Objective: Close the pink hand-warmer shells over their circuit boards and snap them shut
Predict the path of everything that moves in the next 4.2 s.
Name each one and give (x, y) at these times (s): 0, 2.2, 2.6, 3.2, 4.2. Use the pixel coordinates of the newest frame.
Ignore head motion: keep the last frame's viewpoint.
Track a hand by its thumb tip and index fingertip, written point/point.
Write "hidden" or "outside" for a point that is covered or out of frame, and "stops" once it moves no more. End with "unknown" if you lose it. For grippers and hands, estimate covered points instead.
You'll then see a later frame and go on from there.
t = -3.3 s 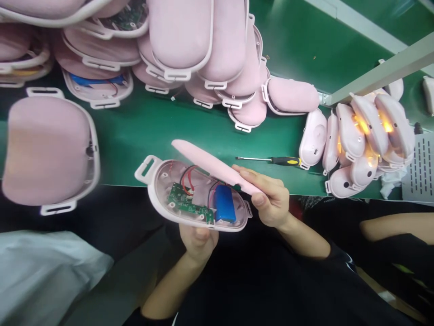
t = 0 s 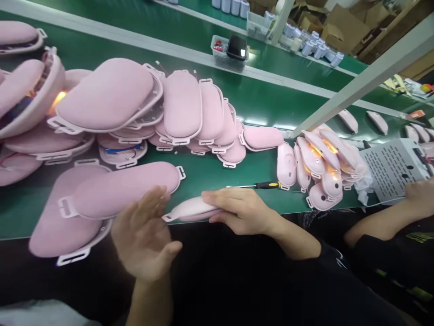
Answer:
pink hand warmer: (197, 209) (358, 145) (361, 150) hidden hidden
pink hand warmer: (123, 189) hidden (222, 207) (220, 221) (221, 221)
right hand: (207, 219)/(195, 203) (341, 164)/(348, 147) (226, 251)/(219, 190) (239, 250)/(220, 200) (238, 262)/(222, 206)

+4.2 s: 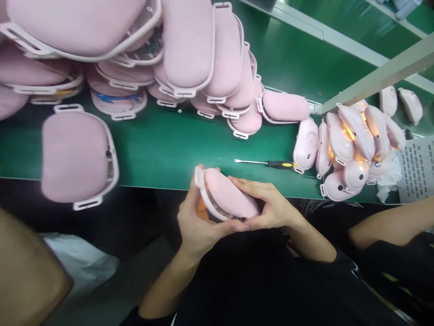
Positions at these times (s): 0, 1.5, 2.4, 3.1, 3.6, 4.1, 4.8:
pink hand warmer: (227, 196) (242, 177) (233, 181) (261, 191) outside (421, 138) hidden
pink hand warmer: hidden hidden (185, 154) (185, 154) (200, 161) (226, 174) (221, 186)
left hand: (244, 223)/(209, 167) (248, 187)/(251, 179) (217, 186)/(214, 170) unknown
right hand: (242, 240)/(231, 181) (251, 188)/(248, 176) (250, 186)/(245, 168) (279, 197)/(272, 182) (407, 142)/(404, 134) (232, 217)/(228, 166) (245, 209)/(233, 170)

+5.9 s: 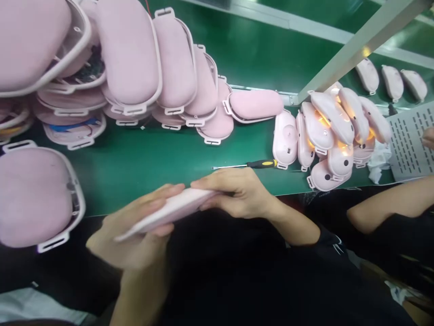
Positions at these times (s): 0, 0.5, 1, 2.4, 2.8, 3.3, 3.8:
pink hand warmer: (173, 209) (217, 206) (207, 205) (217, 193) (218, 199) (218, 186) (235, 240)
right hand: (199, 209)/(186, 196) (227, 213)/(211, 201) (206, 207)/(194, 201) (218, 195)/(210, 185) (216, 198)/(208, 183) (220, 180)/(208, 173) (233, 236)/(230, 231)

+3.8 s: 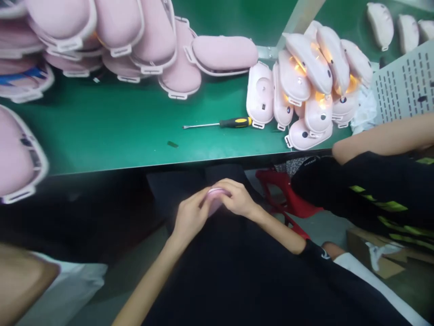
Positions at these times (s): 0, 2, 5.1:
pink hand warmer: (216, 198) (166, 203) (160, 206)
right hand: (213, 195)/(211, 191) (184, 188)/(186, 166) (174, 227)/(178, 193)

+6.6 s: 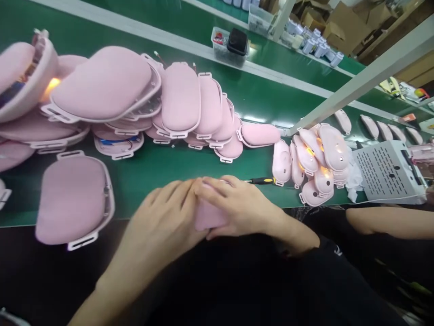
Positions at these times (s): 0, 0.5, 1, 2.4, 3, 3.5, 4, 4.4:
pink hand warmer: (209, 208) (196, 203) (203, 203) (212, 186) (216, 188) (201, 194) (238, 185) (219, 197)
left hand: (198, 216)/(202, 186) (209, 222)/(176, 183) (214, 220)/(185, 183) (215, 188)/(219, 175) (199, 193)/(210, 182) (202, 198)/(211, 187) (221, 195)/(219, 174) (217, 194)/(228, 188)
right hand: (202, 237)/(189, 192) (221, 211)/(207, 187) (218, 226)/(205, 188) (218, 195)/(210, 173) (223, 193)/(218, 185) (203, 211)/(196, 191) (270, 184)/(247, 163) (225, 193)/(214, 190)

